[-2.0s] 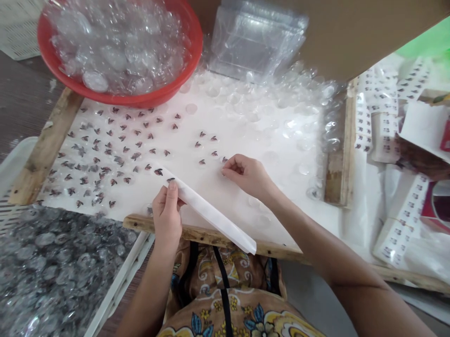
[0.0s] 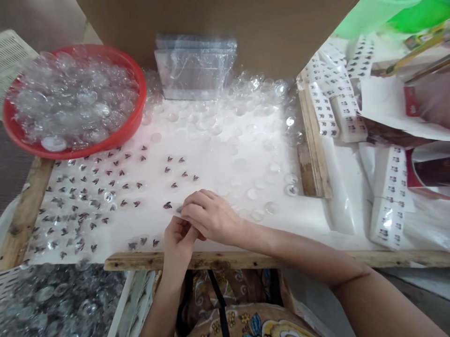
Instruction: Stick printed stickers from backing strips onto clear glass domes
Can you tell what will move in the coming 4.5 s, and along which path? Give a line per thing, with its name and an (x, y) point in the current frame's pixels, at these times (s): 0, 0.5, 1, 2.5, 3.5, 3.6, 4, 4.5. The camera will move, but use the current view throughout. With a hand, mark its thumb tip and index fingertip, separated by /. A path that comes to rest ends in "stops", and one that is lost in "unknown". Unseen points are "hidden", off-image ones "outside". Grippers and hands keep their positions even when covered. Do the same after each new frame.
long white sticker backing strip: (184, 215) (214, 235) (215, 235) (215, 249) (214, 261) (216, 271) (152, 310) (138, 213)
small dark flower sticker: (179, 210) (221, 174) (214, 179) (212, 177) stops
small dark flower sticker: (167, 205) (160, 209) (161, 208) hidden (219, 190) (218, 190) hidden hidden
left hand: (202, 222)/(195, 225) (194, 228)/(191, 226) (194, 226)/(192, 225) (201, 229)/(201, 235) (195, 237)/(192, 235) (188, 239)/(187, 238) (154, 240)/(160, 246) (174, 241)/(190, 228)
right hand: (187, 217)/(184, 221) (225, 173)/(228, 174) (221, 177)/(217, 180) (182, 201)/(183, 206) (223, 193)/(220, 195) (220, 192)/(216, 193) (206, 193)/(197, 186) (187, 212)/(189, 217)

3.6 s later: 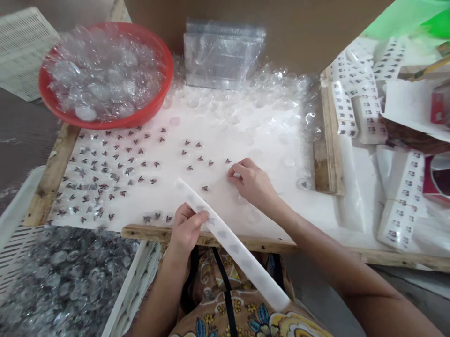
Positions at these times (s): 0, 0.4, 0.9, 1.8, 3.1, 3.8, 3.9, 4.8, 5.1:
long white sticker backing strip: (231, 242) (170, 267) (160, 183) (163, 197) (179, 197) (176, 197) (169, 196) (175, 196) (176, 195)
small dark flower sticker: hidden hidden (196, 190) (208, 195) (221, 203) (221, 205) (218, 203) (248, 182) (245, 184)
small dark flower sticker: hidden hidden (184, 187) (194, 194) (205, 200) (208, 201) (207, 200) stops
small dark flower sticker: hidden hidden (169, 184) (181, 195) (191, 198) (194, 199) (194, 198) (190, 196) (191, 196)
left hand: (206, 210)/(202, 212) (175, 207)/(176, 217) (195, 209)/(206, 204) (196, 196)/(202, 205) (201, 201)/(204, 208) (200, 200)/(206, 211) (200, 200)/(205, 211) (197, 198)/(202, 209) (197, 198)/(201, 208)
right hand: (233, 177)/(230, 178) (222, 174)/(213, 167) (205, 188)/(206, 194) (218, 193)/(215, 195) (251, 170)/(250, 171) (219, 190)/(218, 186) (217, 198)/(216, 200) (250, 179)/(253, 182) (247, 182)/(249, 183)

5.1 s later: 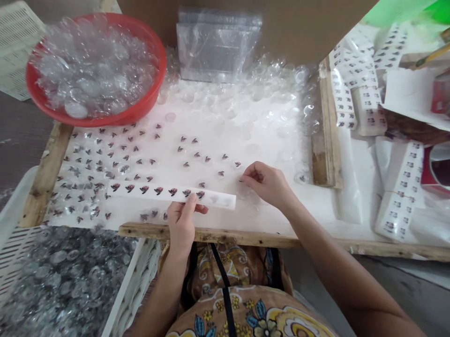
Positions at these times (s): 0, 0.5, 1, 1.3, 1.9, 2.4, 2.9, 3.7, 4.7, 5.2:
small dark flower sticker: (200, 195) (202, 195) (201, 195) (201, 195) (207, 205) (206, 205) (206, 203) (208, 198) (251, 203) (249, 201)
small dark flower sticker: (187, 193) (188, 194) (188, 193) (188, 193) (193, 200) (193, 199) (193, 198) (196, 197) (192, 193) (192, 193)
left hand: (193, 195)/(198, 205) (194, 195)/(202, 208) (194, 196)/(198, 207) (194, 196)/(198, 206) (200, 203)/(204, 211) (200, 203)/(204, 212) (200, 202)/(204, 212) (196, 198)/(208, 214) (193, 193)/(202, 209) (192, 195)/(202, 210)
right hand: (243, 177)/(246, 179) (240, 179)/(242, 181) (241, 178)/(244, 179) (245, 175)/(247, 176) (247, 178)/(248, 179) (245, 180)/(246, 181) (245, 180)/(242, 181) (211, 196)/(206, 198) (256, 200)/(256, 201) (253, 199)/(254, 200)

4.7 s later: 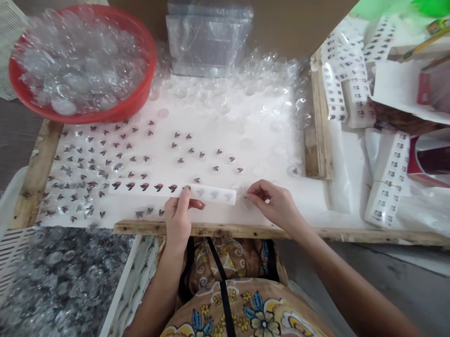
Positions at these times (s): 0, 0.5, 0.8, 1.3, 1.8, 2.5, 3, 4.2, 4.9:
small dark flower sticker: (245, 197) (243, 194) (239, 196) (239, 193) (248, 188) (248, 191) (248, 192) (254, 183) (251, 179)
right hand: (250, 194)/(250, 195) (247, 193)/(248, 194) (244, 194)/(245, 195) (242, 193)/(243, 195) (251, 186)/(253, 187) (252, 189)/(254, 190) (251, 189)/(252, 192) (258, 182)/(254, 183) (257, 176)/(255, 178)

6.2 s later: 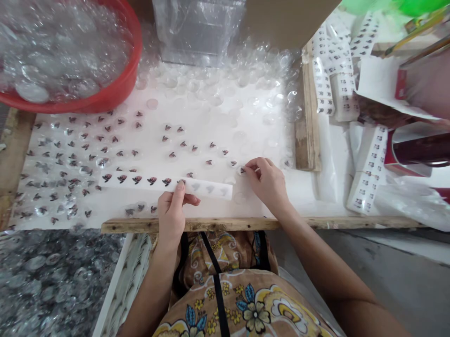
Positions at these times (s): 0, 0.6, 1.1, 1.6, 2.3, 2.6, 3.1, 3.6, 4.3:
long white sticker backing strip: (167, 183) (167, 182) (167, 182) (168, 183) (168, 186) (171, 185) (179, 193) stops
small dark flower sticker: (181, 183) (182, 182) (182, 182) (183, 182) (193, 185) (195, 188) (243, 173) (241, 198) (243, 190)
left hand: (182, 184)/(192, 198) (183, 183)/(193, 198) (183, 184)/(193, 198) (183, 184)/(191, 198) (180, 187)/(192, 197) (181, 187)/(191, 197) (173, 187)/(173, 199) (174, 188)/(171, 195) (175, 188)/(173, 202)
right hand: (248, 168)/(247, 170) (247, 168)/(247, 170) (247, 169)/(247, 170) (242, 173)/(239, 174) (208, 187)/(204, 187) (203, 187)/(199, 185) (245, 175)/(248, 178) (244, 196)/(246, 200) (246, 190)/(247, 188)

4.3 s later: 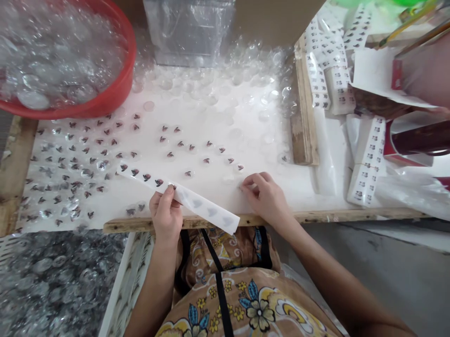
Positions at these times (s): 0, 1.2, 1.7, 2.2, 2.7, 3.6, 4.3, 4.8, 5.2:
long white sticker backing strip: (178, 193) (194, 196) (193, 205) (193, 202) (194, 202) (195, 196) stops
small dark flower sticker: (241, 186) (235, 166) (227, 178) (225, 178) (225, 177) (227, 174) (227, 180) stops
left hand: (172, 187)/(171, 201) (184, 186)/(189, 208) (180, 187)/(180, 209) (181, 187)/(181, 211) (181, 187)/(179, 212) (183, 185)/(189, 207) stops
right hand: (244, 187)/(244, 185) (235, 171)/(235, 172) (231, 178)/(232, 179) (228, 179)/(228, 180) (230, 177)/(229, 178) (230, 175)/(226, 173) (234, 175)/(228, 173) stops

